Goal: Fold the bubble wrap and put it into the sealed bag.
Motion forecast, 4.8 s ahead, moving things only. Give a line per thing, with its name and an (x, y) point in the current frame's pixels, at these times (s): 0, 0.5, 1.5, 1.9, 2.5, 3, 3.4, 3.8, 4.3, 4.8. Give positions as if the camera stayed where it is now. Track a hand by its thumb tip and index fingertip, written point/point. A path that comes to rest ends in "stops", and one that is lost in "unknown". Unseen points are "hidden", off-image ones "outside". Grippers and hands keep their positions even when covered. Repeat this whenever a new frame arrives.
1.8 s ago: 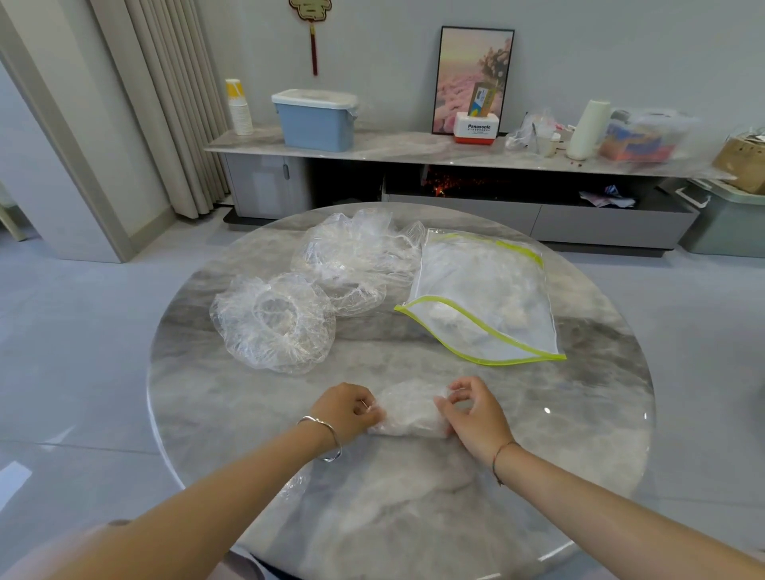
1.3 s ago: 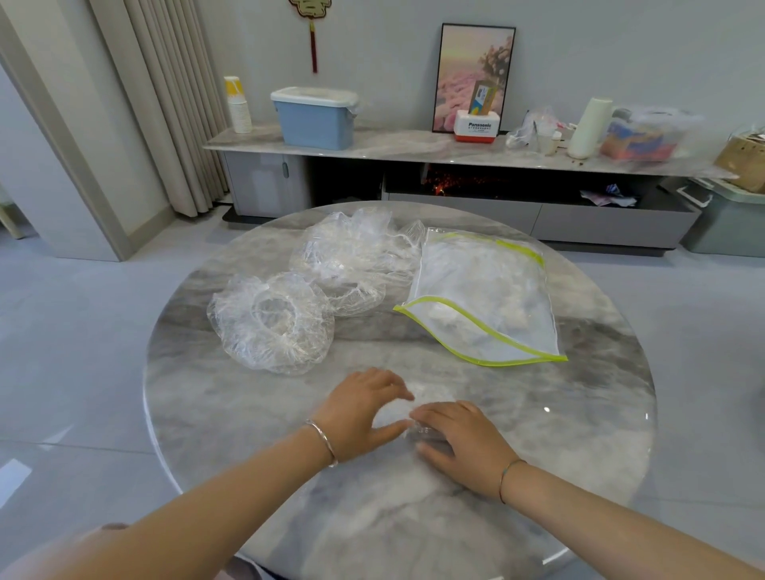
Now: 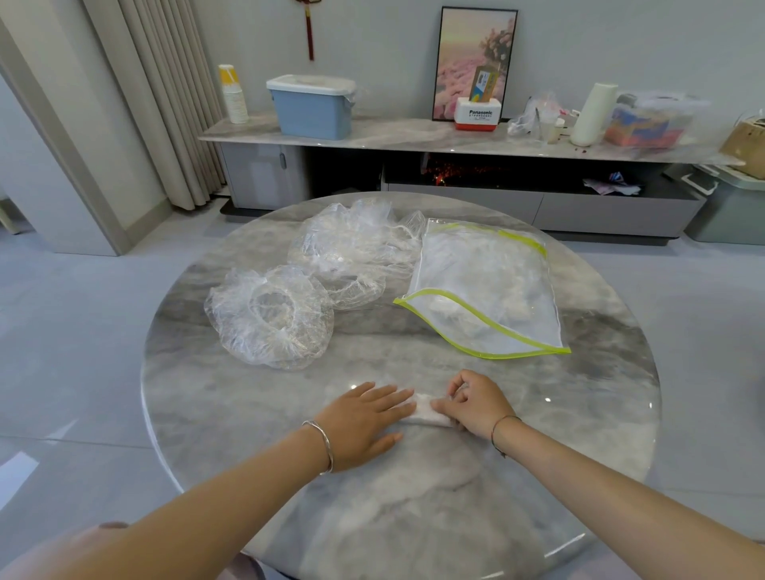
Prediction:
clear plastic wrap cover: (421, 409) (412, 397) (411, 417) (411, 399) (453, 323) hidden hidden hidden hidden hidden
clear plastic wrap cover: (273, 317) (273, 317) (273, 317) (273, 317) (273, 317) (273, 317) (273, 317) (271, 314) (280, 326) (383, 375)
left hand: (402, 424)/(403, 421) (402, 417)/(408, 387) (404, 412)/(386, 421) (413, 385)/(401, 392) (424, 314)/(410, 273) (422, 256)/(426, 264) (420, 281)/(416, 261) (338, 352)/(314, 321) (301, 347)/(298, 338) (408, 404)/(407, 406)
right hand: (431, 404)/(450, 398) (450, 398)/(439, 392) (417, 409)/(430, 404) (420, 397)/(425, 376) (467, 356)/(467, 327) (433, 291)/(424, 281) (434, 311)/(433, 290) (455, 378)/(430, 340) (431, 392)/(412, 360) (444, 441)/(413, 384)

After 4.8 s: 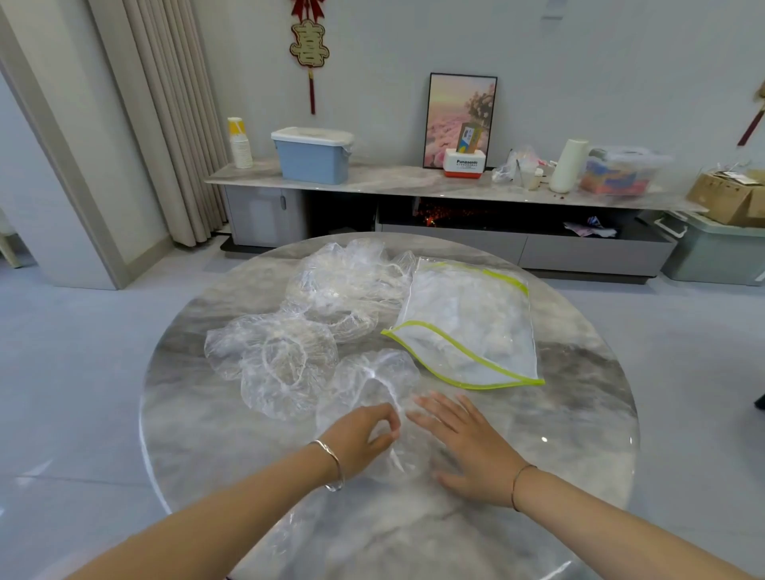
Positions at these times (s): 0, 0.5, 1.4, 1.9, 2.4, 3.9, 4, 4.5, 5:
clear plastic wrap cover: (375, 404) (405, 435) (410, 425) (410, 430) (401, 423) (402, 423) (401, 424) (401, 427) (409, 433)
left hand: (398, 433)/(397, 435) (390, 504)/(393, 429) (405, 434)/(408, 404) (410, 447)/(410, 409) (388, 459)/(391, 410) (398, 434)/(393, 431) (397, 445)/(393, 420) (384, 421)/(381, 416) (396, 439)/(402, 424)
right hand: (433, 470)/(403, 414) (455, 424)/(454, 439) (422, 429)/(419, 398) (422, 449)/(417, 407) (405, 505)/(394, 435) (413, 442)/(406, 422) (411, 454)/(405, 420) (409, 428)/(439, 440) (413, 429)/(429, 417)

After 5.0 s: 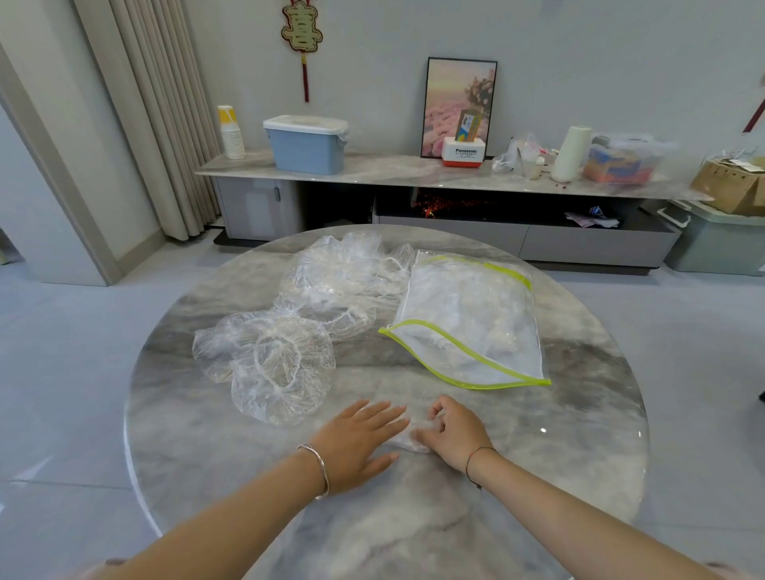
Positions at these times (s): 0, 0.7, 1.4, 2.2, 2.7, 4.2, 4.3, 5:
clear plastic wrap cover: (409, 437) (400, 426) (401, 431) (417, 391) hidden hidden hidden hidden
clear plastic wrap cover: (282, 372) (282, 372) (282, 372) (282, 372) (282, 372) (376, 418) (376, 418) (393, 418)
left hand: (395, 444)/(401, 427) (385, 432)/(398, 416) (393, 429)/(376, 440) (397, 370)/(400, 378) (402, 320)/(405, 313) (363, 521)/(370, 418) (363, 535)/(373, 419) (356, 405)/(355, 421)
right hand: (412, 431)/(429, 420) (435, 421)/(420, 412) (405, 430)/(409, 424) (426, 408)/(440, 401) (420, 348)/(420, 333) (405, 509)/(385, 444) (397, 498)/(386, 441) (436, 414)/(437, 426)

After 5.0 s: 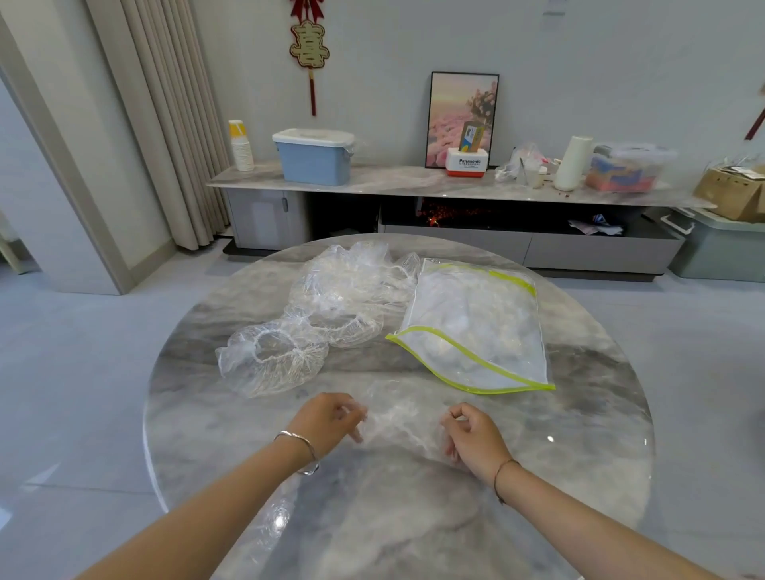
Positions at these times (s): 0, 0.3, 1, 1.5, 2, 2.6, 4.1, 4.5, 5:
clear plastic wrap cover: (403, 421) (397, 434) (408, 434) (396, 432) (401, 435) (407, 443) (403, 434) (411, 436) (412, 431)
left hand: (367, 408)/(366, 424) (363, 414)/(352, 403) (401, 456)/(404, 411) (362, 444)/(377, 414) (371, 437)/(360, 451) (396, 449)/(402, 446) (385, 432)/(380, 408) (397, 457)/(399, 441) (402, 449)/(406, 424)
right hand: (444, 418)/(445, 430) (444, 425)/(448, 425) (422, 456)/(411, 413) (403, 494)/(393, 452) (434, 423)/(432, 441) (419, 444)/(414, 440) (418, 435)/(430, 431) (420, 434)/(432, 424) (439, 420)/(436, 415)

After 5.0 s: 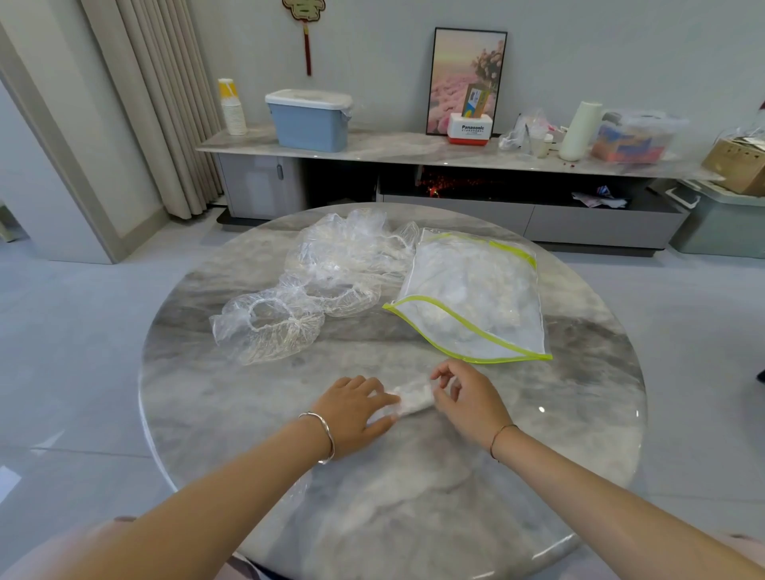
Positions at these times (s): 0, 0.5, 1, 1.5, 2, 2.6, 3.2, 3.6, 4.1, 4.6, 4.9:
clear plastic wrap cover: (408, 398) (394, 396) (398, 411) (398, 399) (426, 355) hidden hidden hidden hidden hidden hidden
clear plastic wrap cover: (269, 324) (269, 324) (269, 324) (269, 324) (269, 324) (269, 324) (268, 324) (301, 345) (377, 412) (386, 407) (386, 407)
left hand: (398, 415)/(402, 392) (370, 416)/(392, 386) (386, 404)/(376, 407) (402, 391)/(392, 392) (406, 350)/(400, 333) (399, 292)/(409, 292) (359, 333)/(330, 296) (350, 391)/(326, 369) (361, 483)/(371, 393) (342, 431)/(356, 393) (347, 418)/(363, 376)
right hand: (435, 388)/(432, 383) (398, 443)/(393, 410) (398, 408)/(411, 398) (395, 401)/(411, 395) (437, 371)/(448, 359) (417, 310)/(415, 297) (432, 344)/(418, 318) (420, 398)/(412, 351) (413, 475)/(392, 415) (431, 407)/(424, 407) (422, 439)/(410, 435)

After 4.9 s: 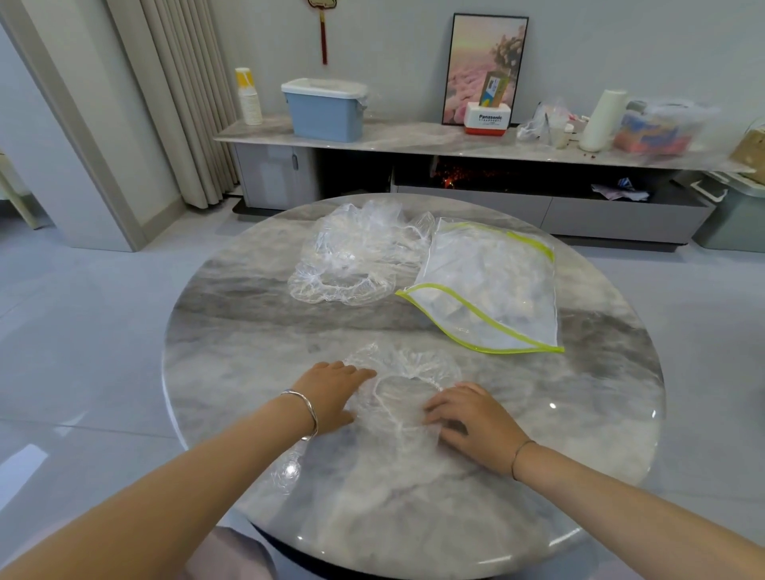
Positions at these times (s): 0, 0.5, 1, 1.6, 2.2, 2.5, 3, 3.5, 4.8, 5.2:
clear plastic wrap cover: (400, 395) (408, 388) (424, 392) (425, 395) (397, 401) (404, 396) (400, 393) (408, 405) (409, 401) (424, 404)
left hand: (362, 404)/(378, 364) (365, 382)/(351, 374) (412, 413)/(425, 372) (412, 406)/(420, 378) (354, 400)/(383, 372) (384, 414)/(375, 394) (379, 396)/(372, 397) (412, 443)/(407, 383) (402, 392)/(399, 370) (408, 448)/(415, 386)
right hand: (436, 426)/(424, 422) (451, 391)/(460, 379) (442, 398)/(432, 370) (440, 395)/(433, 367) (404, 448)/(392, 428) (429, 382)/(422, 403) (414, 399)/(406, 370) (413, 426)/(406, 376) (425, 396)/(436, 397) (429, 397)/(449, 393)

